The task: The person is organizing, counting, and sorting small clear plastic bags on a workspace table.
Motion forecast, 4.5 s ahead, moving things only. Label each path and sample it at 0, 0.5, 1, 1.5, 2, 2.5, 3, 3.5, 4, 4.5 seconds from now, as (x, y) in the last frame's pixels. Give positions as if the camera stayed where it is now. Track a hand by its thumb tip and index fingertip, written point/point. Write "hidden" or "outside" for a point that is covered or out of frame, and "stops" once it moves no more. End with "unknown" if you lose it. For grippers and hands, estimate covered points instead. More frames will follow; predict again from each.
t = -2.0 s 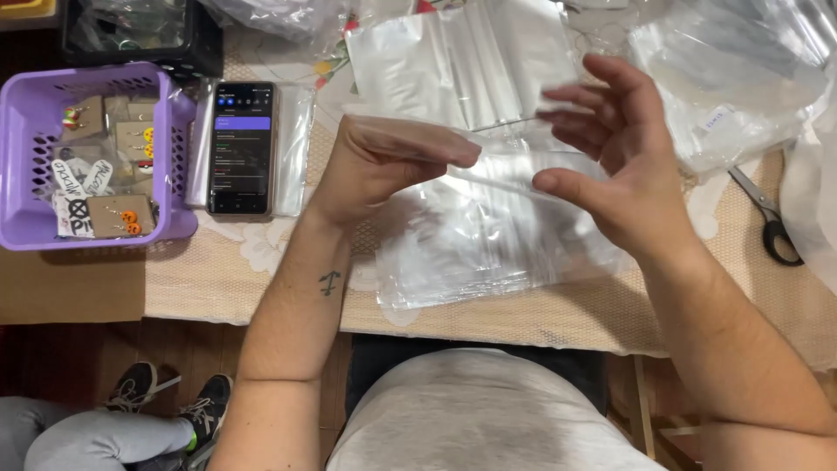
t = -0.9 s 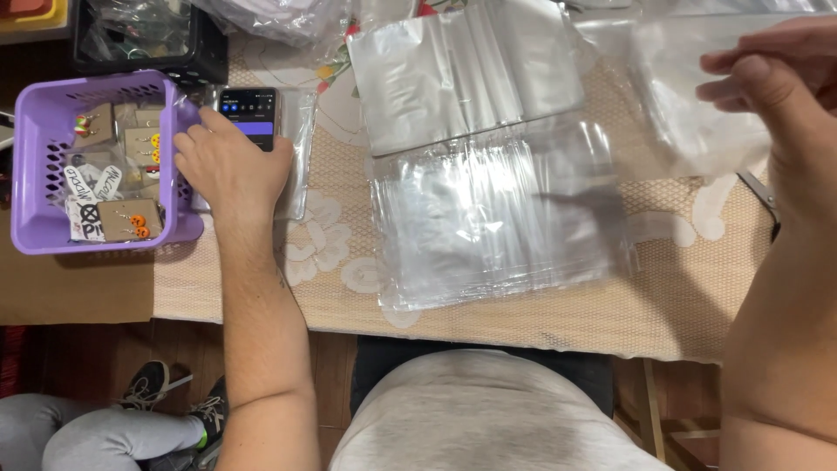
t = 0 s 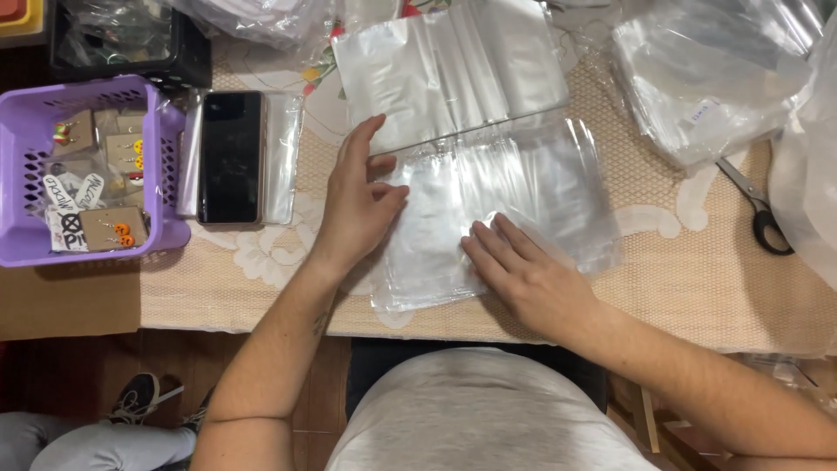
clear plastic bag: hidden (453, 73) (452, 72) (444, 75) (445, 73) (443, 93) (479, 211) (489, 222) stops
left hand: (407, 189)/(380, 118) (394, 179)/(404, 131) (426, 145)/(415, 143) (406, 142)/(411, 149) (401, 123)/(409, 123) (362, 124)/(396, 134) (450, 289)/(443, 274) (539, 162)/(520, 141) (557, 157)/(534, 136) (552, 160)/(525, 138)
right hand: (475, 279)/(462, 242) (510, 249)/(536, 202) (484, 139)/(479, 98) (478, 133)/(484, 101) (467, 108)/(479, 121) (508, 79)/(496, 85) (548, 282)/(548, 218) (495, 312)/(490, 264) (497, 298)/(495, 255) (501, 288)/(498, 250)

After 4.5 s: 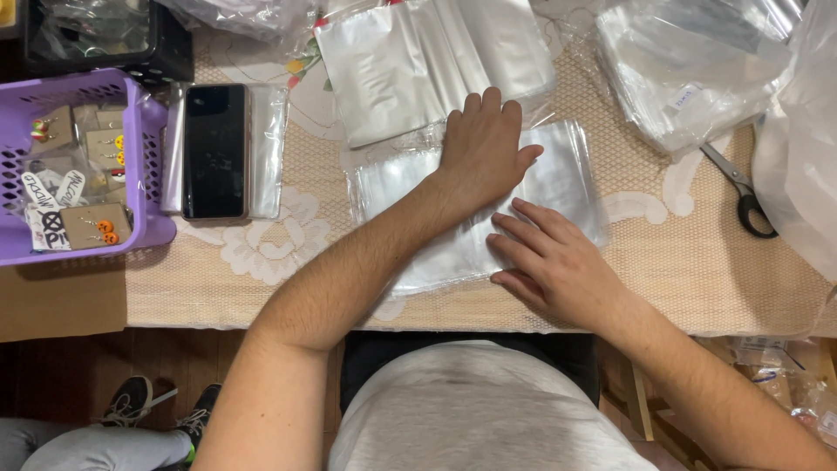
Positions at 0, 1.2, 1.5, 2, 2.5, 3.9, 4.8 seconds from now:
clear plastic bag: hidden hidden hidden hidden hidden (465, 191) (470, 217)
left hand: (536, 148)/(509, 127) (465, 154)/(439, 136) (468, 154)/(441, 141) (537, 154)/(506, 137) (538, 165)/(508, 142) (398, 191)/(401, 212) (403, 140)/(397, 120)
right hand: (487, 276)/(484, 238) (420, 291)/(407, 259) (416, 282)/(402, 254) (528, 278)/(532, 226) (503, 294)/(499, 241) (559, 127)/(550, 119) (583, 209)/(544, 177)

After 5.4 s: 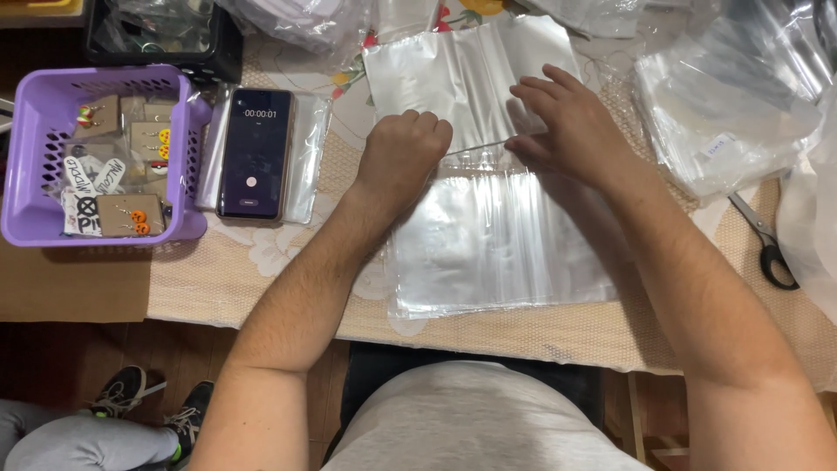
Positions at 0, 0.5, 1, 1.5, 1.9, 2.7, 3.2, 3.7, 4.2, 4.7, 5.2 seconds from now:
clear plastic bag: (473, 89) (474, 88) (503, 225) (511, 240) (511, 240) hidden hidden hidden hidden hidden hidden
clear plastic bag: hidden hidden hidden (480, 90) (479, 86) (494, 175) (501, 242) (505, 244) (505, 244) (505, 244) hidden
clear plastic bag: hidden hidden hidden hidden hidden hidden (478, 91) (478, 91) (470, 85) (476, 88) (497, 236)
left hand: (407, 149)/(427, 155) (429, 116)/(422, 128) (443, 246)/(444, 248) (461, 316)/(454, 284) (413, 164)/(417, 165) (441, 150)/(435, 159) (437, 284)/(438, 285) (435, 168)/(419, 171) (398, 161)/(407, 165) (422, 137)/(413, 146) (450, 294)/(430, 295)
right hand: (510, 148)/(514, 90) (526, 100)/(530, 98) (574, 209)/(582, 213) (582, 273)/(570, 229) (554, 135)/(545, 118) (516, 221)/(531, 139) (564, 268)/(546, 241) (557, 146)/(551, 113) (558, 125)/(547, 100) (566, 104)/(551, 102) (578, 293)/(573, 261)

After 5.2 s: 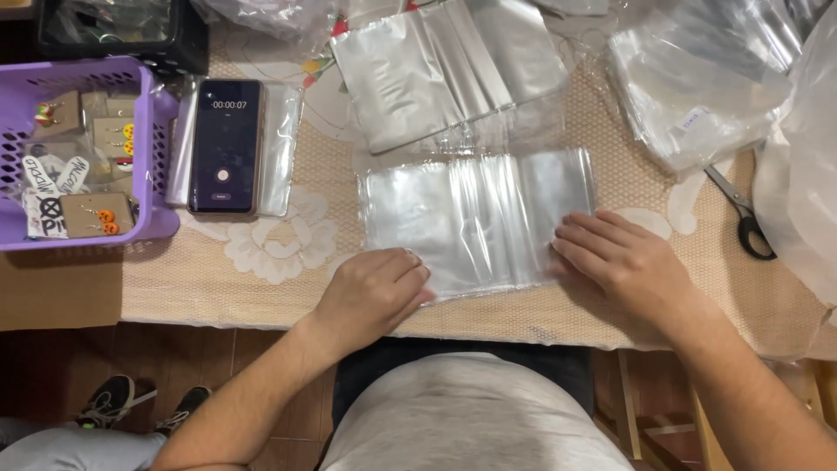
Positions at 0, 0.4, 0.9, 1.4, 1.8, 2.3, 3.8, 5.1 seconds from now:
clear plastic bag: (447, 75) (447, 75) (443, 74) (457, 99) (478, 226) (481, 232) (481, 232) hidden
clear plastic bag: hidden hidden hidden hidden (450, 79) (450, 76) (451, 81) (483, 228)
left hand: (432, 284)/(413, 286) (400, 151)/(393, 156) (382, 138)/(382, 140) (390, 149)/(397, 165) (417, 292)/(401, 306) (419, 142)/(409, 145) (439, 129)/(443, 138) (409, 147)/(411, 157)
right hand: (561, 277)/(554, 246) (522, 141)/(519, 101) (487, 131)/(495, 88) (549, 99)/(549, 101) (571, 265)/(560, 245) (502, 135)/(501, 98) (470, 126)/(473, 106) (587, 260)/(573, 245)

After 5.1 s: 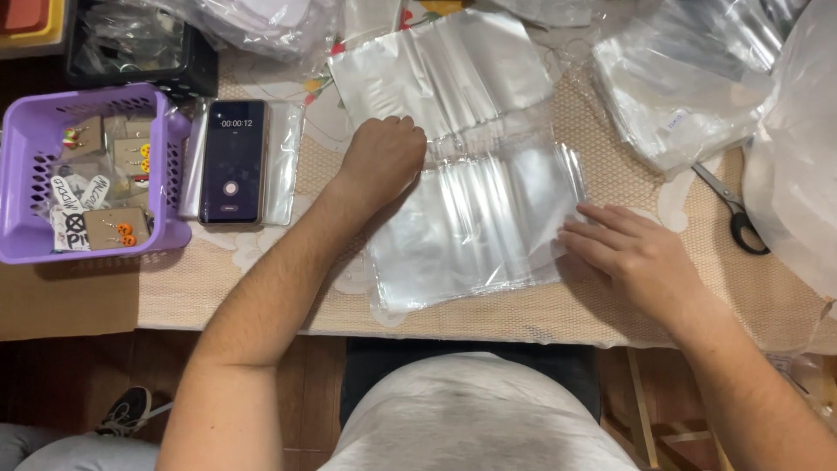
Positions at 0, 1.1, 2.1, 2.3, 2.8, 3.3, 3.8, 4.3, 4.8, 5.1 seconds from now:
clear plastic bag: (442, 81) (439, 84) (464, 222) (469, 229) (469, 229) (469, 229) hidden hidden hidden hidden
clear plastic bag: hidden hidden hidden (431, 89) (437, 84) (433, 80) (459, 167) (470, 221) stops
left hand: (402, 153)/(404, 162) (389, 145)/(402, 145) (418, 283)/(417, 295) (442, 240)/(433, 247) (410, 155)/(408, 158) (398, 127)/(392, 137) (398, 190)/(419, 191) (426, 180)/(425, 167) (403, 152)/(401, 165) (405, 142)/(394, 147)
right hand: (576, 255)/(560, 240) (561, 232)/(554, 207) (579, 250)/(545, 214) (583, 260)/(539, 216) (478, 151)/(482, 101) (494, 95)/(510, 114) (529, 149)/(531, 149) (557, 247)/(550, 243) (571, 269)/(546, 240) (532, 256)/(531, 224)

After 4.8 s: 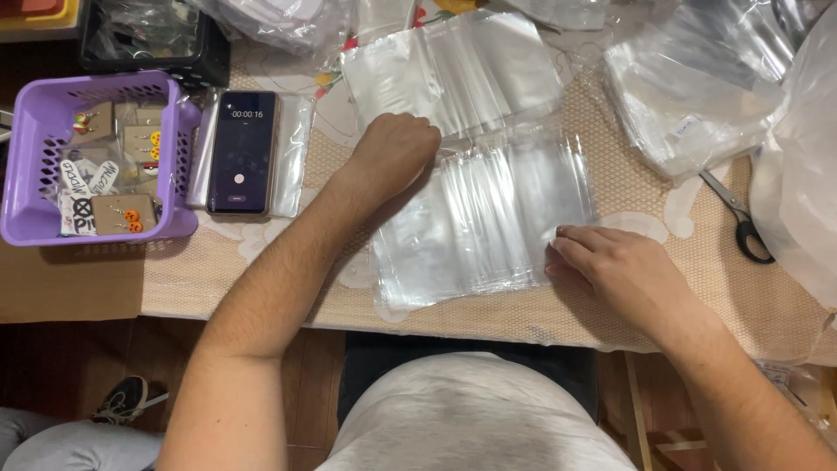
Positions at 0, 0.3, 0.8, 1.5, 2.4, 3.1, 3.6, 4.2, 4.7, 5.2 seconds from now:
clear plastic bag: (452, 81) (453, 81) (451, 82) (491, 189) (486, 215) (475, 227) stops
left hand: (413, 148)/(411, 161) (416, 138)/(405, 143) (419, 99)/(408, 110) (273, 196)/(227, 171) (443, 264)/(457, 257) (466, 250)/(460, 238) (518, 154)/(487, 143) (530, 177)/(509, 165) (412, 112)/(358, 73) (385, 103)/(327, 87)
right hand: (578, 271)/(554, 241) (540, 256)/(541, 224) (481, 119)/(488, 75) (579, 168)/(566, 165) (575, 169)/(565, 167) (569, 262)/(549, 226) (492, 313)/(487, 266) (483, 295)/(483, 260) (527, 124)/(556, 88) (520, 117)/(568, 67)

